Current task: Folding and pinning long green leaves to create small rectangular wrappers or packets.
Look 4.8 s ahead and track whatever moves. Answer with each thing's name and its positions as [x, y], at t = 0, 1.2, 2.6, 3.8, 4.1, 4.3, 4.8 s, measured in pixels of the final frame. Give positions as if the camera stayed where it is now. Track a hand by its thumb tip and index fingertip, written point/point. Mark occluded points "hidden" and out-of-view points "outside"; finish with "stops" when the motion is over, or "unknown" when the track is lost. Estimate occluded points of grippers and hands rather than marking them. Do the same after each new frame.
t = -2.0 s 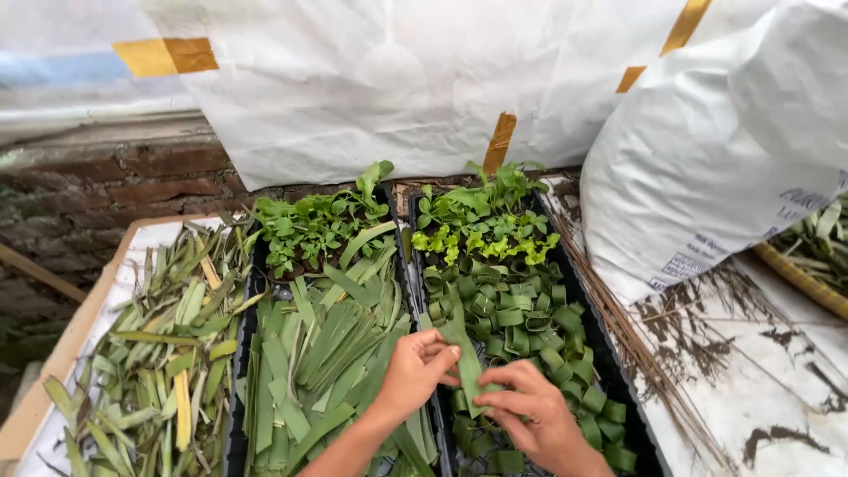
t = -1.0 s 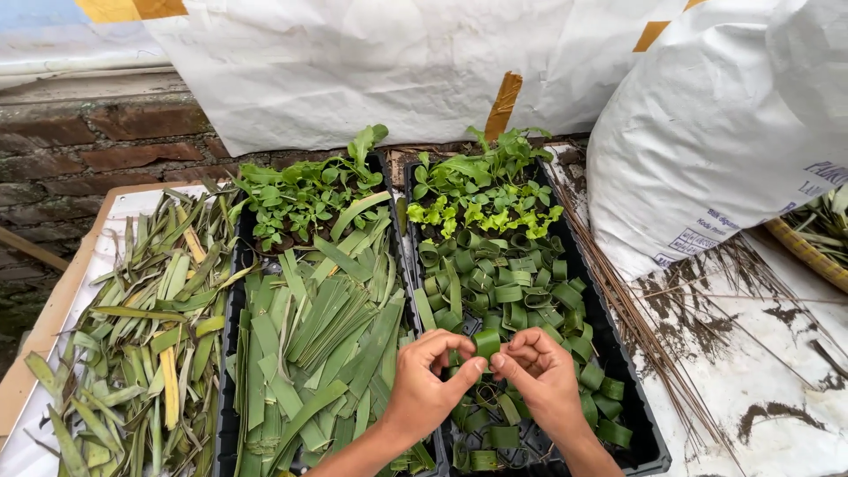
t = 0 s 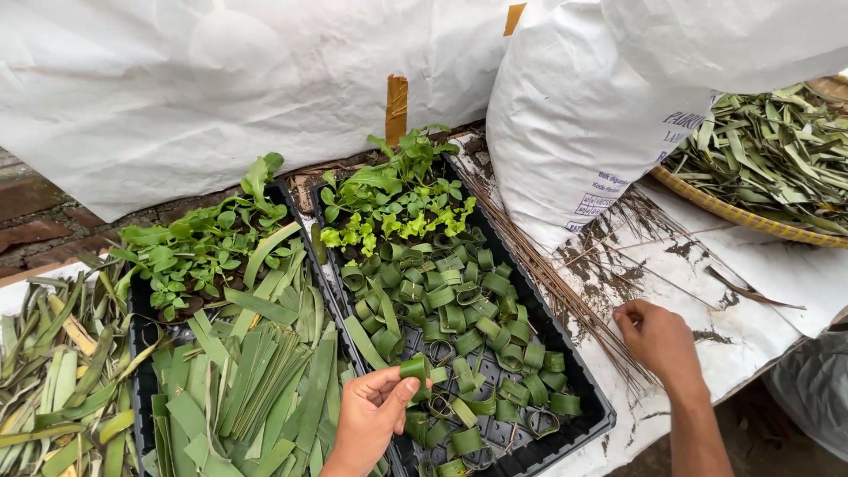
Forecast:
green leaf strip: [415, 370] [417, 371] [396, 353] [369, 352] [366, 353] [372, 355] [377, 365]
thin wooden stick: hidden hidden hidden [544, 361] [510, 376] [524, 366] [532, 369]
left hand: [413, 379]/[425, 370] [420, 384]/[430, 374] [400, 364]/[408, 358] [376, 368]/[386, 345] [375, 372]/[383, 346] [376, 376]/[379, 354] [374, 380]/[384, 368]
right hand: [616, 318]/[614, 322] [604, 319]/[605, 315] [572, 312]/[543, 238] [403, 368]/[390, 355] [397, 371]/[391, 357] [393, 372]/[395, 364] [389, 377]/[395, 379]

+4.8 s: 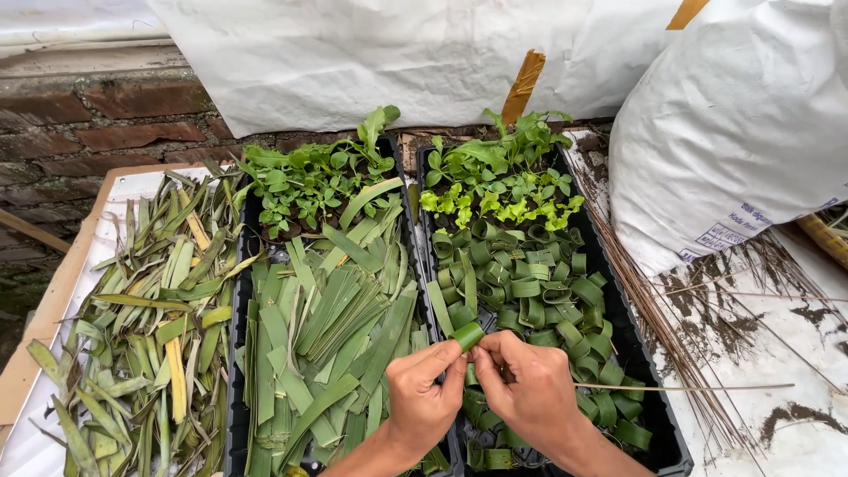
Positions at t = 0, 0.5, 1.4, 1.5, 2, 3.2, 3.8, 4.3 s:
green leaf strip: [468, 335] [466, 331] [480, 335] [484, 339] [484, 341] [482, 341] [501, 354] [516, 357]
thin wooden stick: [636, 388] [611, 405] [641, 417] [641, 418] [653, 426] [652, 426] [685, 459] hidden
left hand: [465, 349]/[477, 340] [463, 344]/[472, 327] [470, 348]/[485, 350] [474, 351]/[490, 351] [478, 354]/[480, 352] [484, 359]/[478, 369] [499, 369]/[503, 356] [517, 373]/[514, 359]
right hand: [475, 351]/[481, 354] [478, 346]/[474, 340] [491, 350]/[490, 352] [492, 351]/[493, 359] [497, 354]/[493, 359] [496, 354]/[500, 363] [528, 355]/[524, 358] [530, 365]/[533, 377]

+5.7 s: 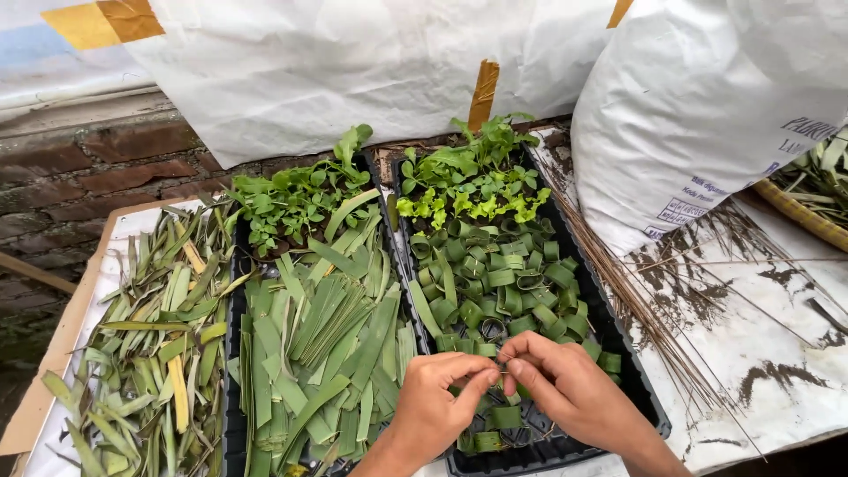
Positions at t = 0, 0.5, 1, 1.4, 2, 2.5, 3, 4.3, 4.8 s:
thin wooden stick: hidden [588, 392] hidden hidden hidden hidden [493, 310] [621, 313] [576, 285]
pale green leaf strip: hidden hidden hidden hidden hidden hidden [419, 256] [269, 323] [269, 323]
green leaf strip: hidden hidden hidden hidden hidden hidden hidden [281, 280] [424, 266]
left hand: [496, 373]/[500, 371] [469, 366]/[465, 367] [420, 360]/[427, 354] [517, 422]/[534, 395] [322, 318]/[311, 303] [291, 286]/[281, 290] [414, 244]/[415, 248] [294, 288]/[284, 304] [426, 238]/[416, 258]
right hand: [512, 361]/[503, 373] [500, 360]/[498, 378] [636, 296]/[614, 284] [679, 319]/[655, 298] [630, 299]/[619, 295] [624, 301]/[629, 287] [488, 300]/[475, 275] [601, 343]/[601, 305] [466, 315]/[447, 296]

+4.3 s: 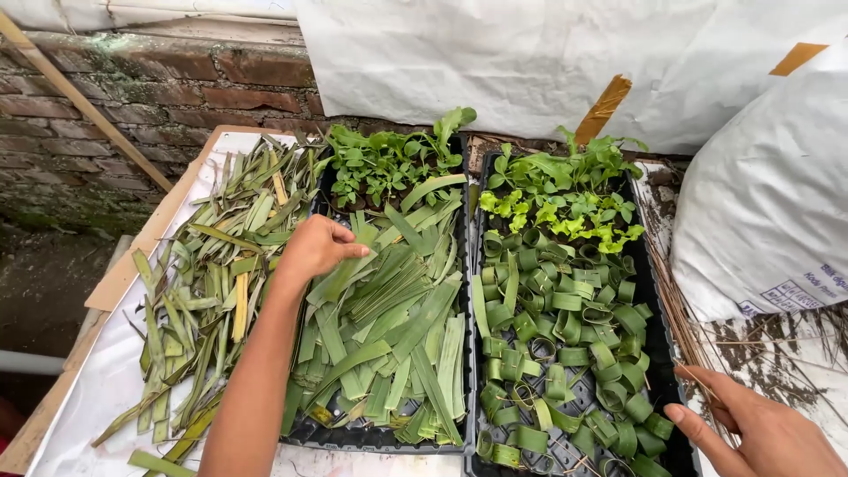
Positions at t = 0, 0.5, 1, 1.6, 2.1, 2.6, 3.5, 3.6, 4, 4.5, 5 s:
thin wooden stick: [698, 384] [684, 345] [665, 319] [645, 291] [660, 276] [644, 265] hidden hidden hidden hidden [726, 386]
green leaf strip: [360, 238] [522, 272] [566, 278] [588, 302] [582, 281] [580, 261] [564, 263] [560, 261] [555, 258] [566, 266] [567, 268]
left hand: [369, 249]/[356, 261] [536, 246]/[517, 262] [552, 265]/[576, 253] [573, 276]/[600, 288] [564, 268]/[569, 258] [575, 284]/[573, 272] [569, 284]/[582, 263] [565, 282]/[580, 263] [560, 281]/[573, 258] [563, 287]/[576, 272] [566, 287]/[569, 291]
right hand: [667, 407]/[675, 368] [549, 334]/[536, 309] [574, 296]/[568, 278] [597, 309]/[575, 297] [592, 297]/[588, 279] [586, 283]/[590, 278] [658, 280]/[639, 255] [646, 301]/[644, 263] [606, 314]/[582, 279] [589, 295]/[585, 279] [584, 292]/[588, 289]

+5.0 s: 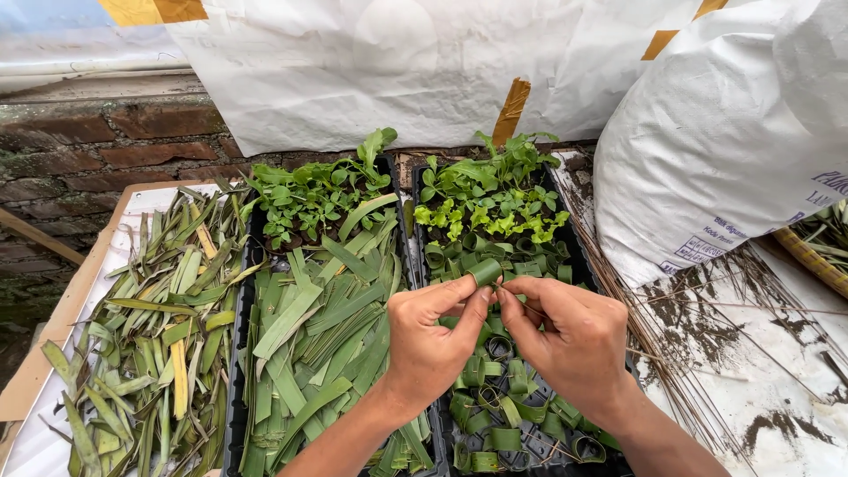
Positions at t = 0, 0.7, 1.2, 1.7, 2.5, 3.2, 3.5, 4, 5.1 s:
thin wooden stick: [636, 352] [637, 345] [638, 346] [655, 307] [658, 304] [661, 300] [670, 301] [664, 306] [647, 298]
green leaf strip: [485, 272] [496, 283] [500, 281] [502, 291] [507, 298] [506, 291] [501, 283] [501, 286] [493, 286]
left hand: [487, 291]/[491, 293] [491, 297]/[501, 291] [490, 296]/[504, 280] [491, 303]/[512, 298] [497, 310]/[501, 312] [504, 309]/[508, 309] [497, 299]/[505, 300] [500, 302]/[505, 300] [496, 301]/[493, 300]
right hand: [504, 292]/[508, 288] [504, 297]/[507, 293] [510, 294]/[508, 286] [514, 305]/[510, 302] [514, 299]/[507, 314] [514, 307]/[510, 304] [518, 308]/[515, 298] [515, 299]/[514, 298] [511, 301]/[508, 296]

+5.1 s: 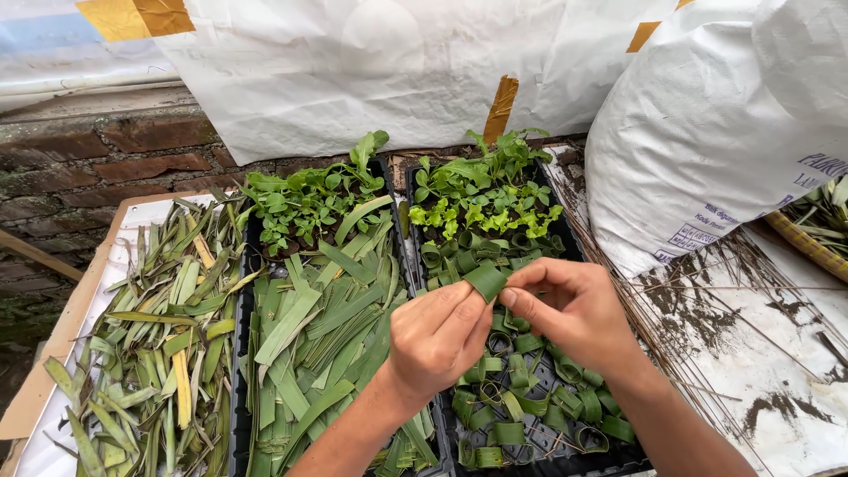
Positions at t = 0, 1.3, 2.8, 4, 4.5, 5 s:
thin wooden stick: [636, 286] [645, 290] [660, 284] [639, 294] hidden hidden
left hand: [488, 297]/[485, 296] [483, 278]/[485, 288] [456, 328]/[461, 317] [350, 311]/[346, 294] [316, 311]/[314, 298] [321, 314]/[322, 307]
right hand: [504, 297]/[501, 292] [500, 279]/[514, 308] [660, 270]/[669, 276] [639, 308]/[651, 293] [633, 320]/[645, 305] [630, 327]/[639, 311]

